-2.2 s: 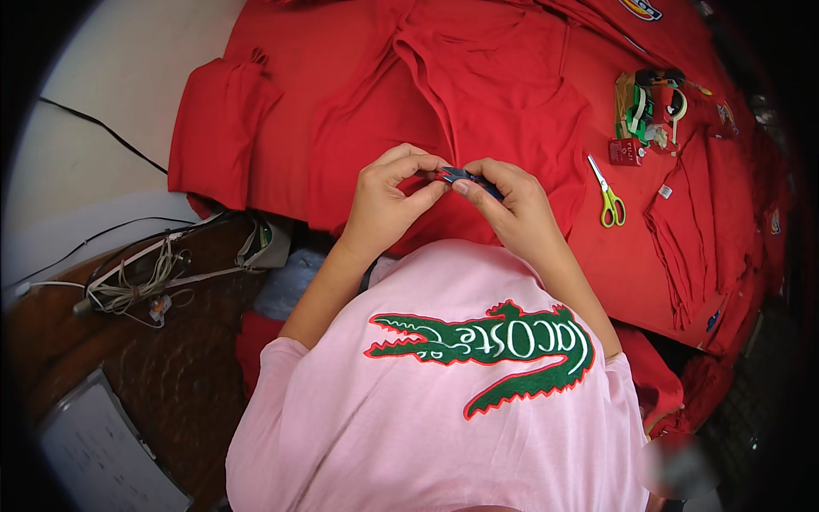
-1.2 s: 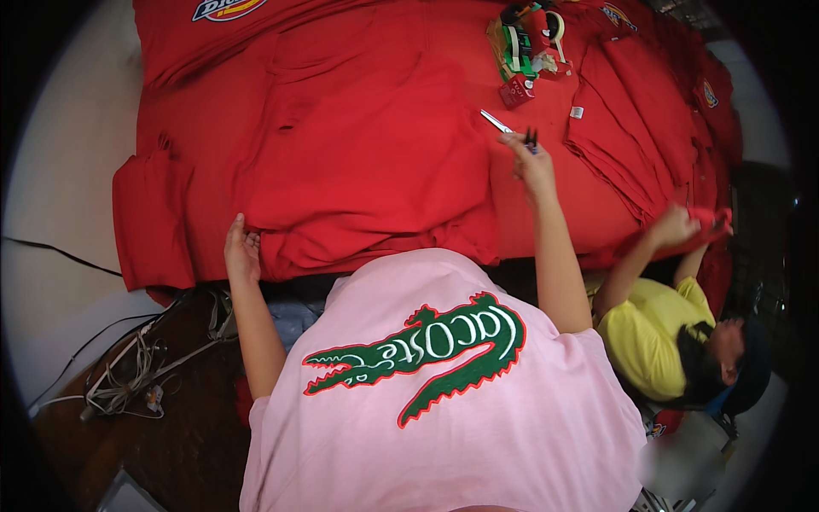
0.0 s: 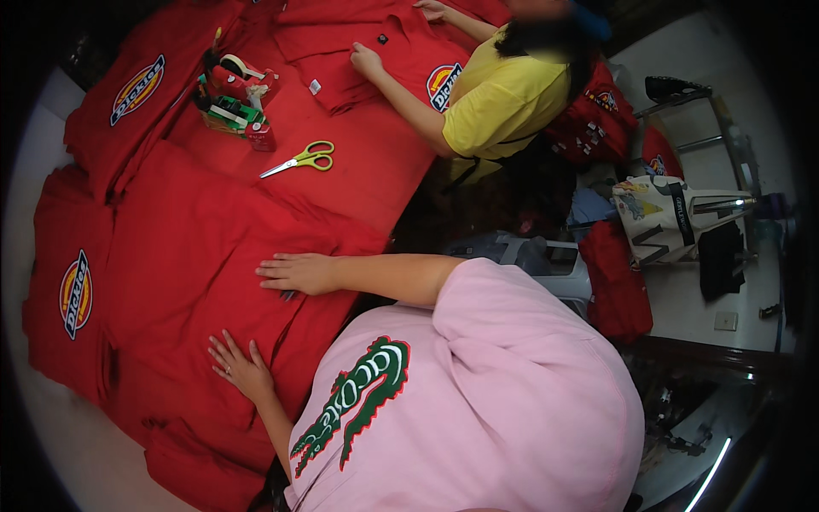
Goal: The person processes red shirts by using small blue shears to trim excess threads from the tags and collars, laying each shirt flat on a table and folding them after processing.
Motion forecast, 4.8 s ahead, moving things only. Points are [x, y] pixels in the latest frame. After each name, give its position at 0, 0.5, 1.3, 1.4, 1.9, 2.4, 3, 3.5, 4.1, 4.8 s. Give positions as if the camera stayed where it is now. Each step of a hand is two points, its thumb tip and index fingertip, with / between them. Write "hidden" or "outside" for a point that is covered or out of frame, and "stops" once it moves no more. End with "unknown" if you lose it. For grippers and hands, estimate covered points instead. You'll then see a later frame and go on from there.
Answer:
red sleeveless shirt: [224, 269] [217, 286] [226, 312] [224, 313] [191, 299] [195, 295] [200, 281] [182, 261] [168, 333] [164, 325]
small blue thread shears: [289, 293] [338, 234] [345, 217] [341, 214] [258, 231] [288, 246] [329, 179] [340, 188] stops
yellow-handled scissors: [301, 160] [301, 160] [301, 160] [301, 160] [301, 160] [301, 160] [301, 160] [300, 153] [256, 235] [251, 330]
left hand: [246, 340]/[218, 331] [237, 421]/[219, 411] [247, 419]/[236, 416] [240, 420]/[233, 417] [203, 365]/[194, 358] [217, 377]/[191, 377] [229, 297]/[217, 286] [200, 288]/[198, 291] [235, 363]/[201, 358] [215, 355]/[204, 351]
right hand: [289, 280]/[262, 278] [346, 232]/[323, 223] [349, 209]/[331, 208] [343, 205]/[329, 202] [265, 222]/[243, 218] [289, 232]/[269, 221] [336, 167]/[335, 153] [325, 148]/[325, 141] [289, 236]/[284, 231] [289, 327]/[274, 308]

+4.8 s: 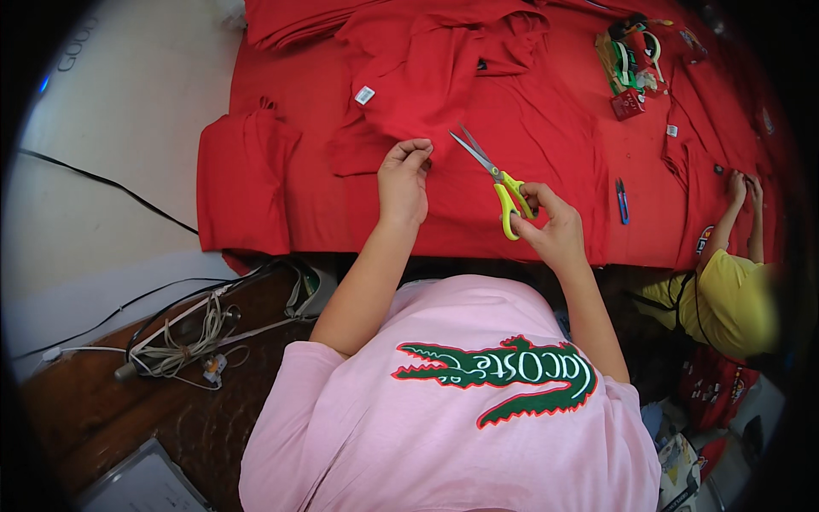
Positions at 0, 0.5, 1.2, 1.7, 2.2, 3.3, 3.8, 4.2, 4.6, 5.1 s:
red sleeveless shirt: [429, 77] [423, 71] [416, 72] [425, 70] [424, 65] [430, 67] [458, 107] [474, 113] [503, 96] [569, 244]
yellow-handled scissors: [499, 179] [484, 177] [474, 176] [469, 170] [472, 168] [470, 159] [614, 146] [628, 167] [629, 179] [629, 179]
left hand: [428, 147]/[425, 133] [421, 146]/[390, 113] [422, 153]/[409, 117] [435, 161]/[404, 103] [427, 142]/[403, 100] [434, 140]/[405, 91] [523, 227]/[547, 217] [466, 175]/[470, 147] [469, 144]/[459, 102] [527, 175]/[550, 190]
right hand: [513, 218]/[524, 194] [503, 210]/[511, 186] [497, 208]/[503, 183] [489, 205]/[494, 178] [488, 203]/[493, 184] [484, 193]/[492, 176] [609, 165]/[618, 168] [612, 182]/[626, 180] [509, 128]/[517, 120] [572, 296]/[649, 221]

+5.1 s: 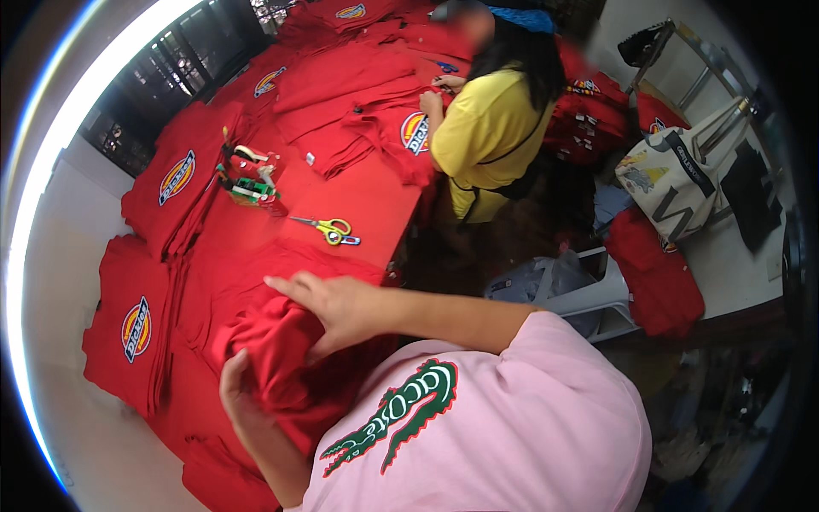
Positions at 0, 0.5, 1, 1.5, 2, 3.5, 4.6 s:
red sleeveless shirt: [275, 346] [392, 318] [402, 325] [457, 237] [474, 323] [162, 277] [294, 332]
left hand: [227, 358]/[243, 345] [390, 333]/[383, 313] [485, 291]/[477, 275] [492, 253]/[483, 235] [379, 387]/[360, 358] unknown
right hand: [315, 352]/[278, 276] [430, 317]/[414, 326] [531, 256]/[506, 264] [524, 282]/[502, 286] [573, 252]/[562, 253] [364, 33]/[332, 32] [364, 252]/[365, 238]

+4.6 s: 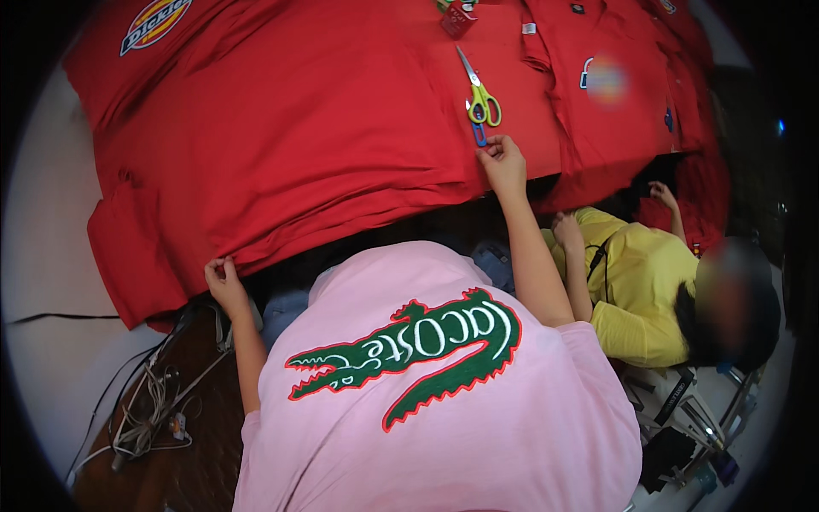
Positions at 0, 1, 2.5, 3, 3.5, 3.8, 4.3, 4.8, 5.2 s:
red sleeveless shirt: [326, 134] [343, 82] [325, 201] [241, 95] [311, 138] [304, 140] [316, 131] [321, 117] [311, 130]
small blue thread shears: [477, 131] [466, 137] hidden [693, 157] [509, 171] [482, 153] [432, 125] [458, 74] [290, 54]
left hand: [230, 257]/[222, 260] [328, 210]/[325, 194] [40, 247]/[31, 213] [80, 292]/[73, 259] [235, 290]/[230, 277] [294, 193]/[285, 168] [234, 195]/[211, 179] [264, 98]/[271, 82] [248, 85]/[253, 79]
right hand: [478, 151]/[492, 142] [465, 150]/[465, 133] [732, 126]/[739, 108] [671, 124]/[661, 103] [509, 172]/[502, 162] [339, 183]/[298, 173] [443, 116]/[425, 91] [461, 68]/[465, 57] [296, 67]/[292, 53]

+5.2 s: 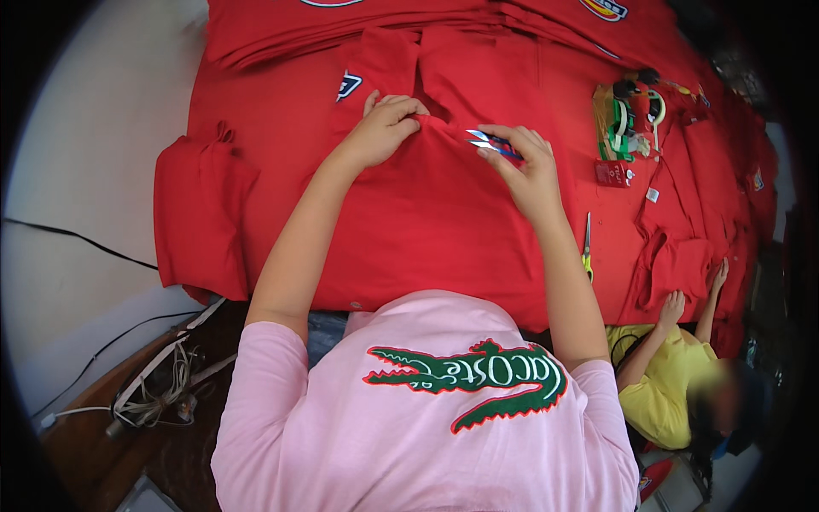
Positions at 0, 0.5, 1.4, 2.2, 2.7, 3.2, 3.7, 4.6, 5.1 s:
red sleeveless shirt: [435, 186] [434, 181] [436, 178] [637, 288] [531, 111] [435, 181] [435, 181] [445, 180] [456, 205]
small blue thread shears: [495, 145] [440, 121] [592, 251] [594, 259] [595, 265] [595, 265] [595, 265] [599, 242] [603, 240]
left hand: [416, 124]/[421, 120] [412, 122]/[417, 121] [316, 282]/[306, 280] [416, 443]/[445, 409] outside [346, 338]/[348, 332] [419, 252]/[414, 218] [387, 159]/[382, 147] [402, 212]/[403, 196]
right hand: [485, 152]/[487, 134] [443, 130]/[440, 115] [589, 242]/[603, 226] unknown

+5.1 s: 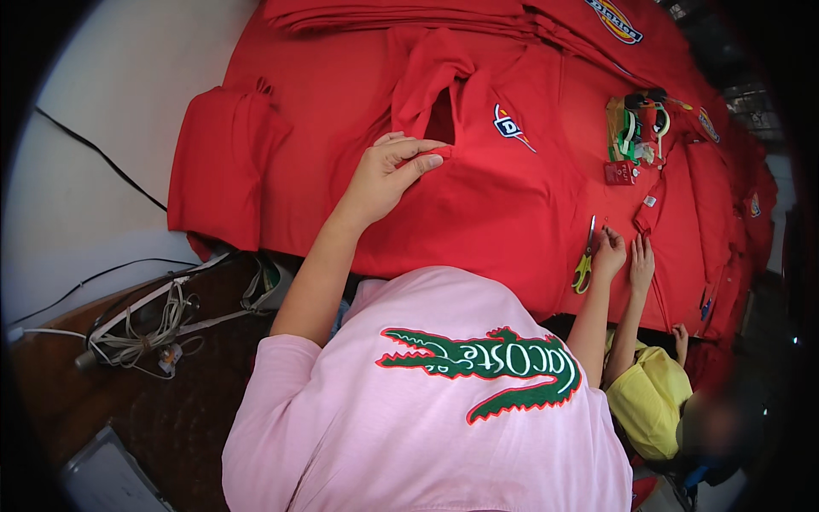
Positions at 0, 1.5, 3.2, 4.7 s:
red sleeveless shirt: [473, 186] [462, 208] stops
small blue thread shears: [605, 236] [484, 252] [508, 241] [496, 239]
left hand: [437, 164]/[438, 153] [449, 218]/[453, 210] [460, 219]/[467, 212] [453, 214]/[456, 225]
right hand: [601, 228]/[604, 225] [480, 235]/[492, 221] [491, 228]/[503, 214] [470, 234]/[477, 224]

